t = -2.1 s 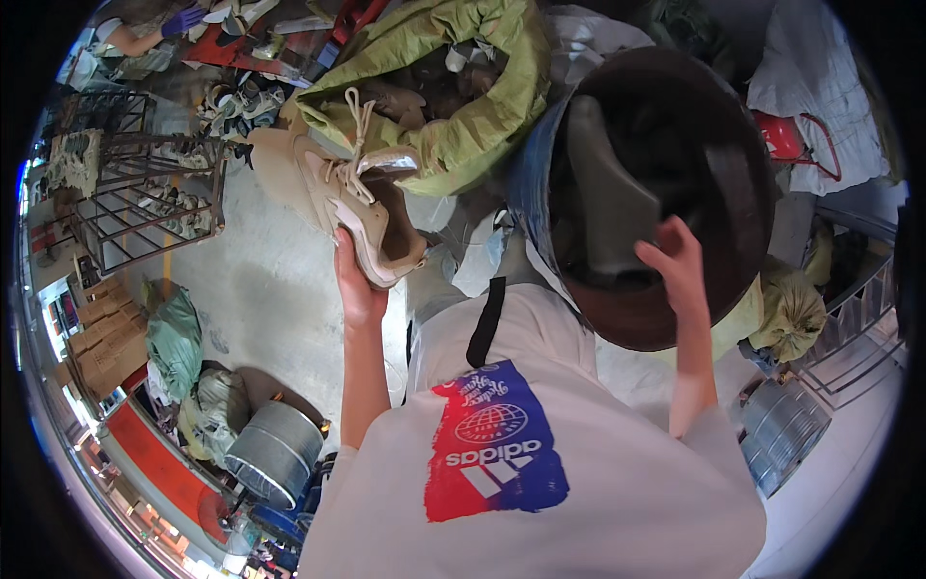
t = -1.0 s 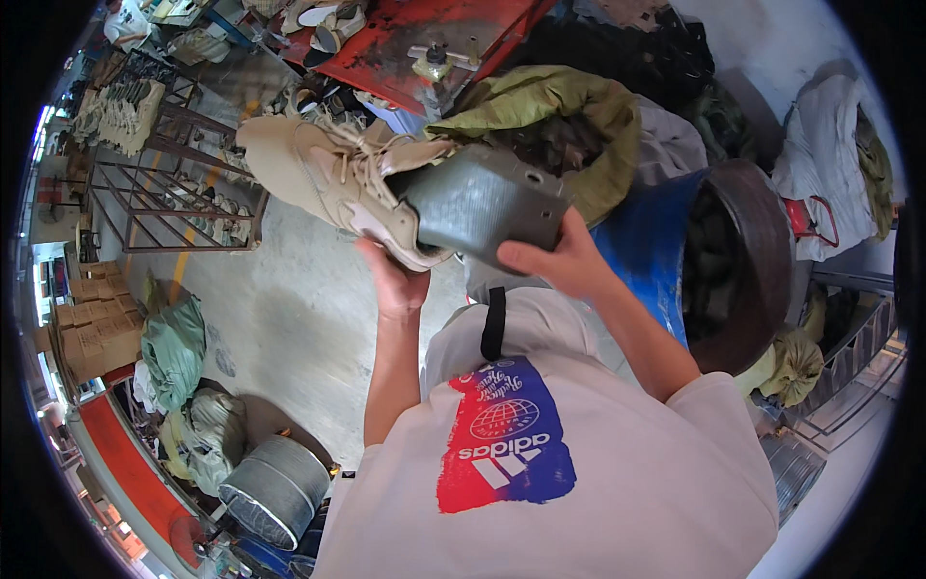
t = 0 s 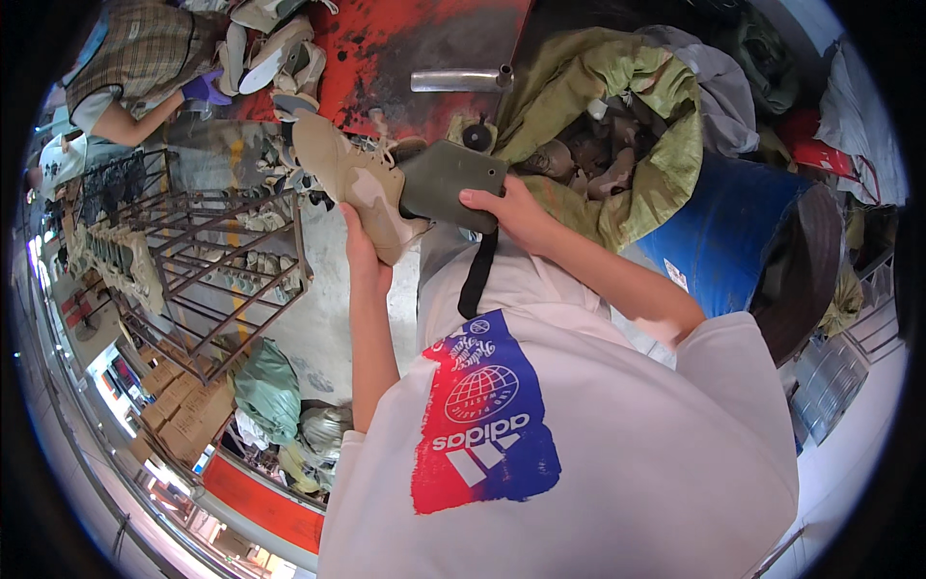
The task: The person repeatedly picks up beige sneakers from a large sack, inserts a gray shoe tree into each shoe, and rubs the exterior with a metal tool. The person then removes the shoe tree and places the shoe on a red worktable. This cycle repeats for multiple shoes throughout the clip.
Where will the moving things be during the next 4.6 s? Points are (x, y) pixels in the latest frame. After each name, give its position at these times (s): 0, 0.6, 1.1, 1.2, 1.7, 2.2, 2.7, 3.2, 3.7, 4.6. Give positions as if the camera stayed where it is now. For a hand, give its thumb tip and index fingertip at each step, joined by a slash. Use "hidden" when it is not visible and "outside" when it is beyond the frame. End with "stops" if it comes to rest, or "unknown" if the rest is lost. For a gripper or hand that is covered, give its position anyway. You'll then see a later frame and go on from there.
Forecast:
beige sneaker: (354, 181) (353, 168) (370, 152) (378, 151) (371, 143) (365, 128) (395, 137) (420, 94) (406, 116) (432, 90)
gray shoe tree: (449, 185) (449, 156) (464, 136) (468, 138) (461, 142) (432, 154) hidden hidden hidden hidden
metal shoehorn tool: (460, 81) (460, 81) (460, 81) (460, 81) (477, 76) (493, 127) (536, 172) hidden hidden hidden
left hand: (337, 207)/(367, 192) (332, 183)/(301, 163) (340, 129)/(348, 127) (361, 124)/(365, 130) (401, 135)/(371, 91) (351, 104)/(356, 85) (520, 157)/(512, 144) (573, 162)/(549, 140) (578, 175)/(548, 163) (585, 153)/(548, 138)
right hand: (462, 198)/(459, 184) (467, 162)/(448, 171) (482, 134)/(475, 173) (486, 132)/(506, 153) (523, 81)/(520, 77) (596, 143)/(597, 140) (549, 184)/(551, 159) (513, 191)/(521, 171) (500, 205)/(508, 185) (501, 177)/(510, 157)

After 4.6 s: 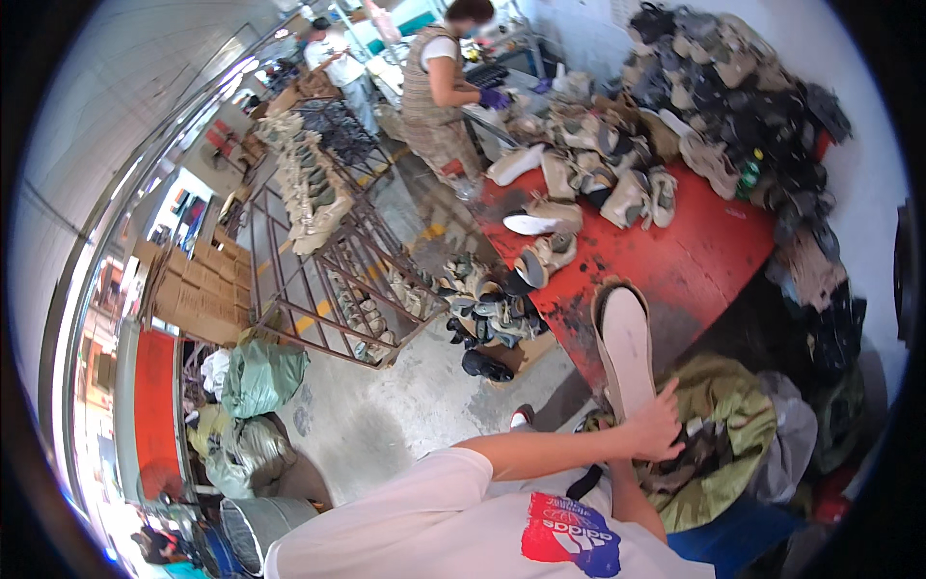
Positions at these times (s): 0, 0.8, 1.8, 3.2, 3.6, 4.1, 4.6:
beige sneaker: (625, 347) (613, 355) (635, 356) (578, 254) (606, 248) stops
beige sneaker: hidden hidden hidden hidden hidden (670, 481) (662, 461)
left hand: (679, 446)/(663, 425) (657, 452)/(650, 449) (604, 316)/(613, 304) (569, 234)/(563, 239) (519, 335)/(514, 326) (438, 462)/(434, 462) (626, 480)/(624, 441)
right hand: (603, 431)/(618, 422) (658, 457)/(672, 451) (662, 322)/(658, 307) (634, 529)/(624, 531) (645, 466)/(638, 475) (652, 479)/(649, 491) (632, 515)/(631, 510)

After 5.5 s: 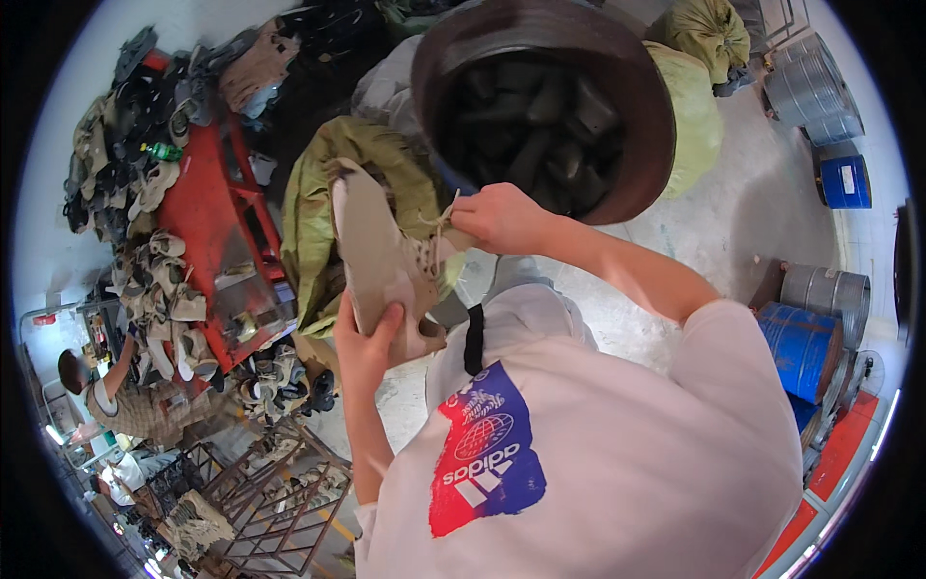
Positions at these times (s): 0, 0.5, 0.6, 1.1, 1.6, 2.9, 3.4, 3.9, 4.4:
beige sneaker: (383, 261) (397, 240) (396, 256) (419, 320) (416, 307) (396, 272) (400, 283) (403, 294) (404, 276)
gray shoe tree: hidden hidden hidden hidden (522, 161) (526, 181) stops
left hand: (397, 307)/(373, 280) (406, 260)/(408, 254) (405, 273)/(410, 266) (431, 333)/(434, 329) (439, 330)/(433, 325) (416, 289)/(411, 285) (420, 301)/(415, 299) (420, 309)/(420, 307) (415, 291)/(421, 286)
right hand: (465, 242)/(470, 227) (571, 165)/(574, 157) (558, 166)/(556, 152) (529, 170)/(512, 166) (532, 155)/(513, 156) (533, 203)/(530, 199) (527, 154)/(509, 151) (533, 109)/(521, 101) (558, 182)/(585, 185)

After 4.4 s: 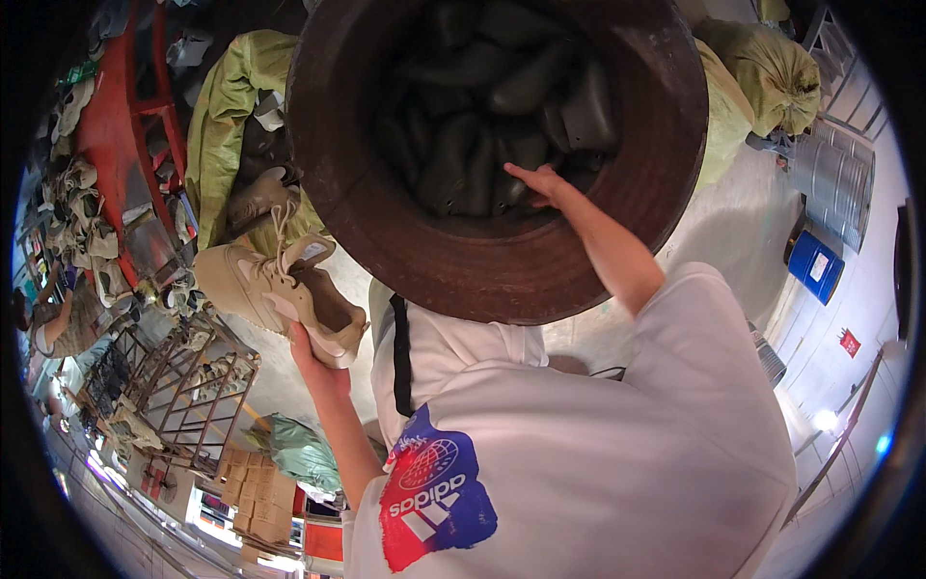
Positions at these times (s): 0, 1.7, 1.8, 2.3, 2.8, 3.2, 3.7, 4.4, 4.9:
beige sneaker: (282, 297) (165, 397) (165, 402) (229, 503) (216, 509) (181, 464) (138, 375) (123, 327) (114, 343)
gray shoe tree: (521, 166) (269, 485) (262, 482) (275, 528) (267, 523) (205, 485) (143, 382) (138, 324) (135, 327)
left hand: (290, 327)/(302, 301) (190, 446)/(157, 371) (197, 449)/(159, 376) (220, 494)/(195, 480) (214, 502)/(186, 489) (181, 461)/(161, 441) (142, 397)/(147, 355) (118, 340)/(118, 323) (110, 356)/(105, 335)
right hand: (505, 169)/(540, 173) (226, 441)/(252, 462) (219, 441)/(247, 459) (322, 558)/(254, 473) (311, 536)/(243, 488) (231, 498)/(195, 455) (144, 381)/(149, 360) (135, 311)/(142, 307) (133, 314)/(139, 315)

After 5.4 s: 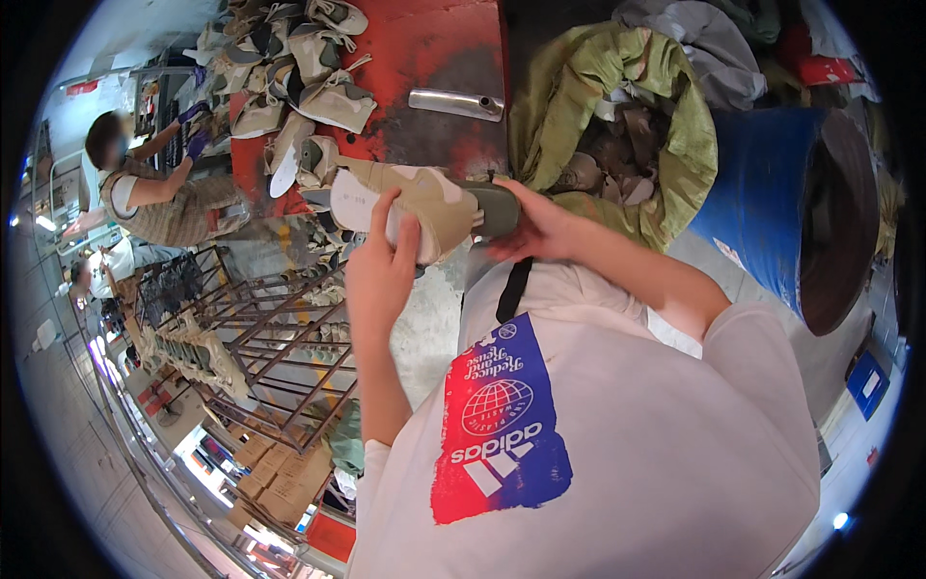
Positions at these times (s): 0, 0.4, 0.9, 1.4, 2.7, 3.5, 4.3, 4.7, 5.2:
metal shoehorn tool: (456, 104) (440, 100) (525, 114) (499, 197) hidden (508, 136) (492, 145) stops
beige sneaker: (408, 210) (399, 208) (393, 228) (390, 216) (415, 202) (424, 170) (453, 152) (481, 133) (341, 160)
gray shoe tree: (492, 210) (491, 207) (489, 208) hidden hidden hidden hidden hidden (380, 160)
left hand: (401, 215)/(389, 196) (406, 212)/(390, 198) (461, 215)/(438, 197) (409, 205)/(404, 185) (569, 204)/(543, 189) (556, 213)/(546, 199) (393, 149)/(391, 127) (448, 148)/(462, 131) (324, 154)/(359, 142)
right hand: (492, 186)/(480, 220) (460, 109)/(461, 96) (600, 123)/(601, 120) (583, 207)/(578, 199) (536, 231)/(537, 221) (551, 140)/(555, 138) (448, 92)/(433, 87) (512, 123)/(506, 108) (506, 149)/(488, 125)

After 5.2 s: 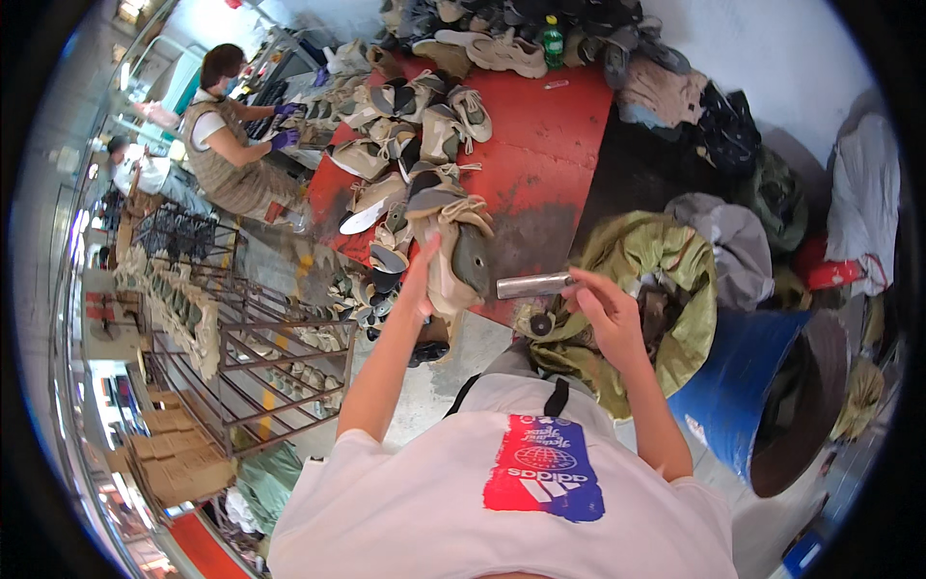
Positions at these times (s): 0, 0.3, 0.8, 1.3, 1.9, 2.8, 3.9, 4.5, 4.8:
beige sneaker: (449, 246) (402, 175) (424, 160) stops
beige sneaker: hidden hidden (610, 335) (585, 332) (630, 315) (681, 429) (683, 422) (657, 448) (640, 444)
gray shoe tree: hidden hidden hidden hidden hidden hidden hidden (789, 373) (809, 392)
left hand: (436, 233)/(459, 237) (383, 159)/(395, 168) (427, 333)/(424, 342) (491, 532)/(494, 537) (530, 537)/(531, 538) (682, 464)/(688, 444) (702, 443)/(689, 425) (664, 477)/(641, 456) (652, 477)/(637, 449)
right hand: (582, 298)/(575, 275) (600, 397)/(596, 393) (603, 404)/(608, 393) (585, 353)/(594, 332) (631, 322)/(632, 318) (711, 487)/(713, 482) (757, 398)/(767, 374) (782, 382)/(783, 350) (819, 405)/(803, 364)

